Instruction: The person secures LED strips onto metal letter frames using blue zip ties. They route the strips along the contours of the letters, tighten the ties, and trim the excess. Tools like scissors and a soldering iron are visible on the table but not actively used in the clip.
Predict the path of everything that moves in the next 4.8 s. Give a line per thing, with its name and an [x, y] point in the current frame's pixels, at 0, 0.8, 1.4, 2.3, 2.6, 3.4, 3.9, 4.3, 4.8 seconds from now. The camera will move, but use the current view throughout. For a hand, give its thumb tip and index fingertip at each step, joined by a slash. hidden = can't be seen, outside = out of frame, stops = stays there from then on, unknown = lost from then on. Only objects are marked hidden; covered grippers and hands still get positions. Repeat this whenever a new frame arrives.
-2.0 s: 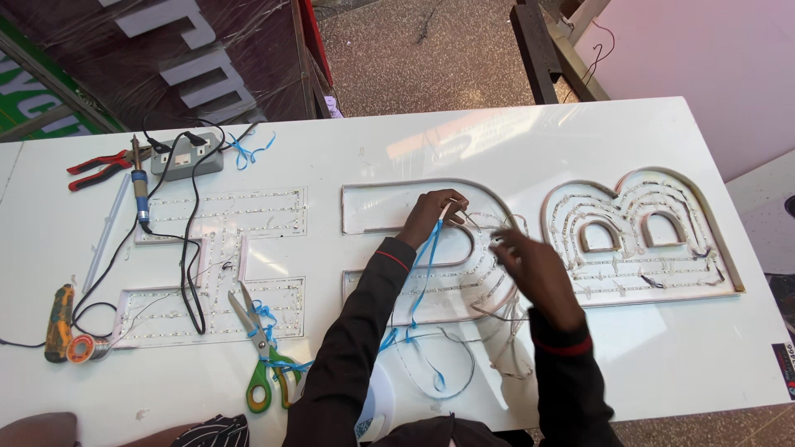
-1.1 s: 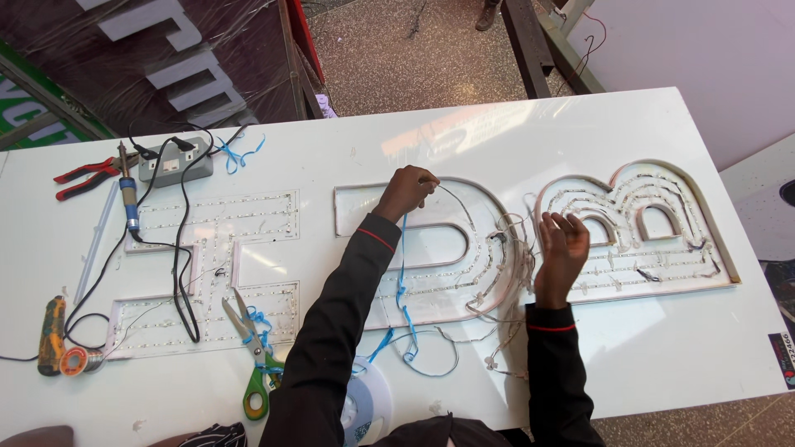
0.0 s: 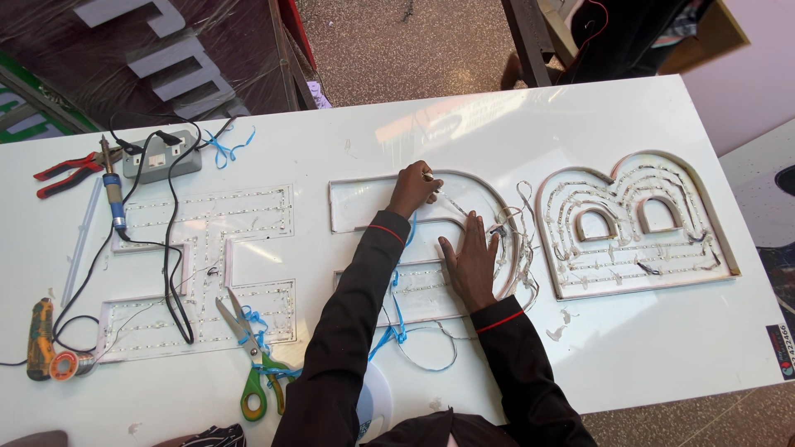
white LED strip: [447, 199] [445, 194] [447, 198] [438, 209] [437, 210] [425, 212] stops
left hand: [441, 184]/[434, 181] [445, 180]/[433, 176] [437, 184]/[429, 182] [430, 202]/[420, 202] [429, 204]/[420, 204] [417, 209]/[409, 214] [416, 208]/[410, 220] [420, 205]/[416, 216] [410, 207]/[401, 218]
right hand: [439, 238]/[467, 218] [441, 237]/[469, 215] [437, 228]/[465, 210] [432, 226]/[455, 214] [430, 224]/[455, 213] [420, 227]/[442, 211] [426, 226]/[442, 212] [433, 225]/[453, 213] [432, 223]/[451, 214]

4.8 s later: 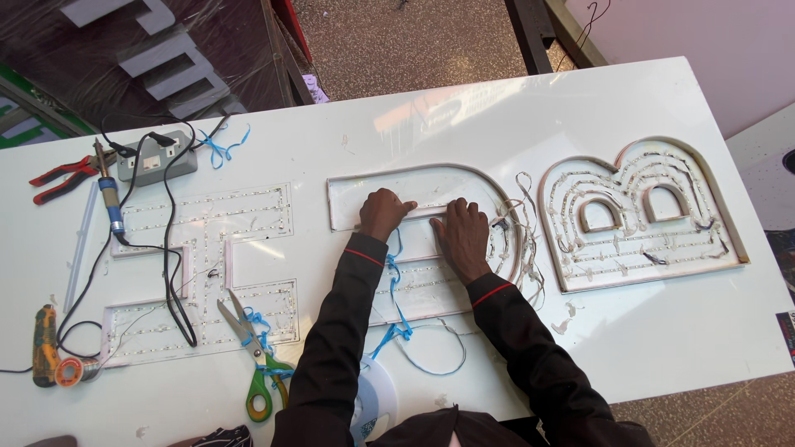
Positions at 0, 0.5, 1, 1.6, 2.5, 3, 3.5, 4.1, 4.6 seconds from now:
white LED strip: [427, 207] [426, 208] [404, 211] [359, 206] [376, 213] [366, 215] [363, 217] [356, 221] [345, 218]
long blue tape backing ribbon: [396, 298] [396, 298] [395, 286] [357, 276] [362, 302] stops
left hand: [409, 203]/[400, 215] [411, 208]/[397, 213] [384, 212]/[375, 221] [297, 209]/[299, 211] [358, 211]/[358, 214] [338, 215]/[334, 217] stops
right hand: [432, 219]/[451, 209] [432, 222]/[446, 205] [416, 232]/[434, 210] [403, 230]/[421, 208] [403, 229]/[420, 208] [403, 231]/[415, 211] [385, 232]/[396, 214] [369, 233]/[382, 216] [344, 240]/[353, 220]

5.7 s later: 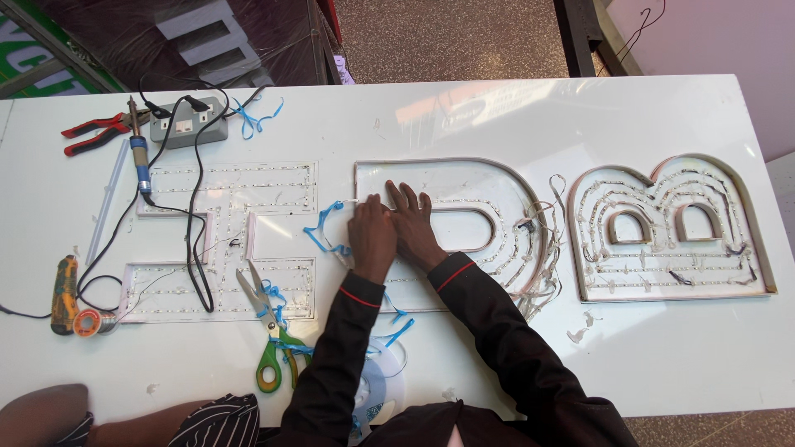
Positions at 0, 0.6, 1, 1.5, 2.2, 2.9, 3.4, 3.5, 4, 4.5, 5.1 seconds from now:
white LED strip: [363, 202] [356, 207] [349, 211] [352, 298] [350, 317] [383, 323] [386, 307] [397, 313] [402, 296] [422, 263] [408, 286]
translucent plastic LED strip reel: [370, 385] [370, 385] [370, 385] [370, 385] [365, 406] [326, 385] [383, 384] [383, 383] [405, 359] [385, 378] [365, 350]
long blue tape backing ribbon: [328, 236] [328, 236] [346, 258] [346, 260] [350, 263] [369, 249] [370, 258] stops
left hand: [384, 214]/[376, 198] [389, 229]/[375, 202] [344, 278]/[343, 260] [345, 327]/[335, 321] [330, 301]/[326, 295] [367, 318]/[372, 308] [384, 313]/[380, 316] [401, 314]/[395, 316] [398, 312]/[382, 294] [381, 341]/[363, 290] [386, 375]/[399, 323]
right hand: [381, 224]/[377, 206] [387, 258]/[392, 255] [375, 343]/[375, 331] [388, 354]/[398, 355] [385, 369]/[378, 367] [399, 297]/[408, 272] [386, 340]/[380, 316] [385, 330]/[392, 331] [415, 279]/[405, 292] [415, 287]/[447, 247] [415, 270]/[406, 295]

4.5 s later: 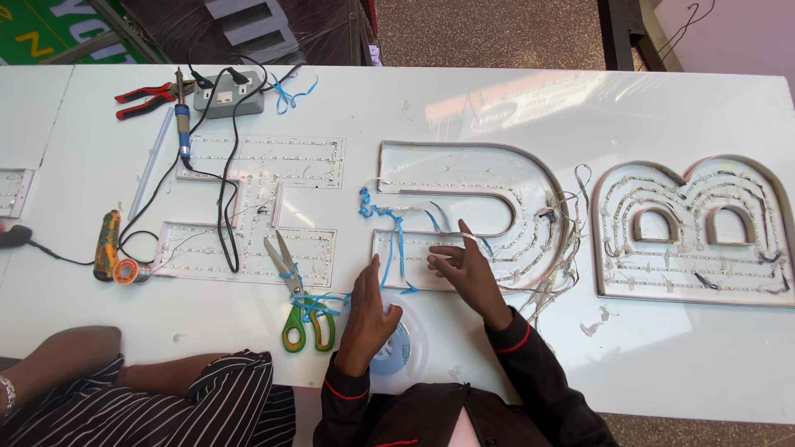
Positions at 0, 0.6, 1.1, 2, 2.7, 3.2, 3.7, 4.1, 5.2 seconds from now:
white LED strip: [437, 236] [422, 256] [430, 265] [383, 208] [398, 209] [389, 189] [376, 188] [380, 188] [405, 189]
translucent plastic LED strip reel: [393, 343] [376, 314] [401, 331] [378, 350] stops
long blue tape backing ribbon: [390, 221] [390, 221] [390, 221] [371, 207] [266, 226] [354, 234] [358, 223] stops
left hand: [392, 307]/[379, 258] [394, 340]/[411, 291] [428, 308]/[409, 280] [360, 205]/[358, 209] [201, 288]/[207, 279] [349, 199]/[347, 195] [371, 178]/[373, 184] [382, 181]/[383, 183] [373, 178]/[383, 178]
right hand: [428, 257]/[463, 224] [430, 241]/[420, 264] [457, 239]/[460, 267] [397, 217]/[396, 207] [424, 220]/[420, 215] [404, 201]/[407, 195] [372, 187]/[378, 192] [373, 188]/[380, 187] [420, 205]/[424, 194]

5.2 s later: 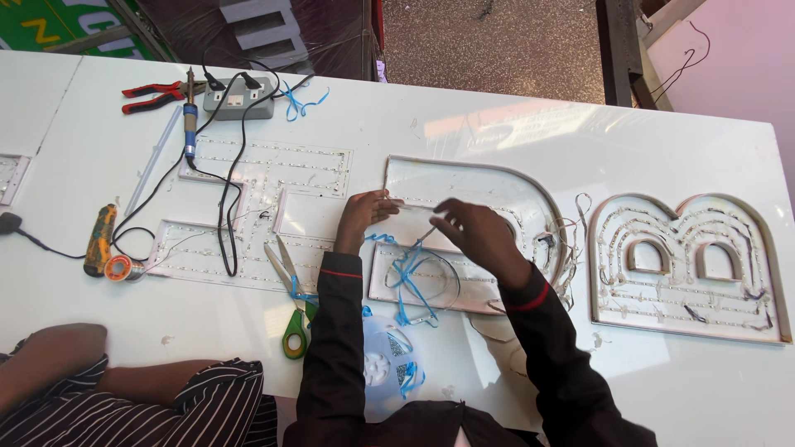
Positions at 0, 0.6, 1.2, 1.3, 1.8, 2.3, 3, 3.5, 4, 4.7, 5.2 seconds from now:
white LED strip: [415, 207] [390, 182] [396, 185] [398, 186] [393, 187] [391, 187] [390, 186] [388, 185] stops
left hand: [383, 193]/[392, 194] [378, 185]/[382, 195] [393, 194]/[386, 191] [392, 195]/[388, 192] [391, 194]/[389, 193] [390, 198]/[385, 195] [390, 198]/[388, 197] [402, 210]/[397, 200] [400, 214]/[395, 197] [397, 222]/[395, 201] [392, 229]/[397, 203]
right hand: [433, 225]/[435, 214] [401, 184]/[399, 179] [405, 184]/[406, 180] [404, 191]/[412, 184] [404, 154]/[408, 139] [397, 187]/[392, 187] [395, 189]/[401, 194] [393, 186]/[399, 190] [393, 186]/[393, 186] [390, 192]/[393, 190] [391, 186]/[392, 182]

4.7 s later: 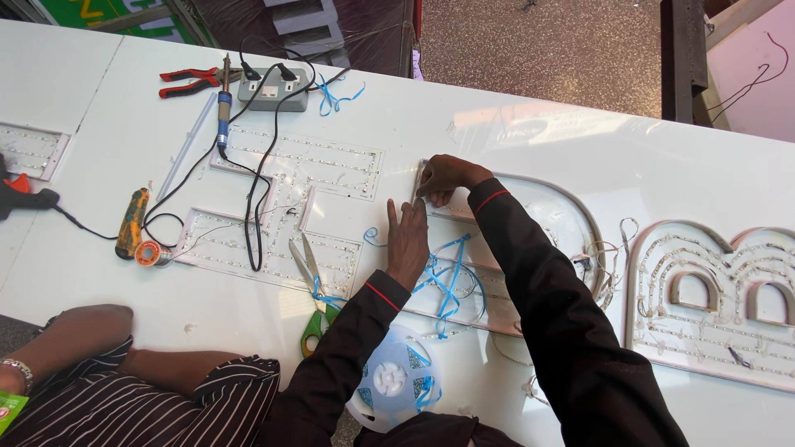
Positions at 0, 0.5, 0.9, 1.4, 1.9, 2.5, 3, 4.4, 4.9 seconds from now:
white LED strip: [419, 186] [416, 183] [418, 178] [417, 180] [418, 177] [419, 171] [423, 169] [434, 167] [435, 166]
left hand: [425, 228]/[425, 206] [419, 236]/[426, 209] [419, 238]/[426, 208] [416, 237]/[425, 206] [416, 224]/[422, 194] [420, 216]/[422, 188] [427, 204]/[428, 188] [430, 171]/[426, 172] [424, 167]/[422, 167]
right hand: [420, 197]/[422, 194] [422, 191]/[423, 186] [427, 184]/[427, 179] [425, 184]/[424, 180] [425, 183]/[425, 175] [425, 167]/[432, 166] [430, 164]/[436, 162] [438, 167]/[442, 170] [437, 165]/[442, 174]

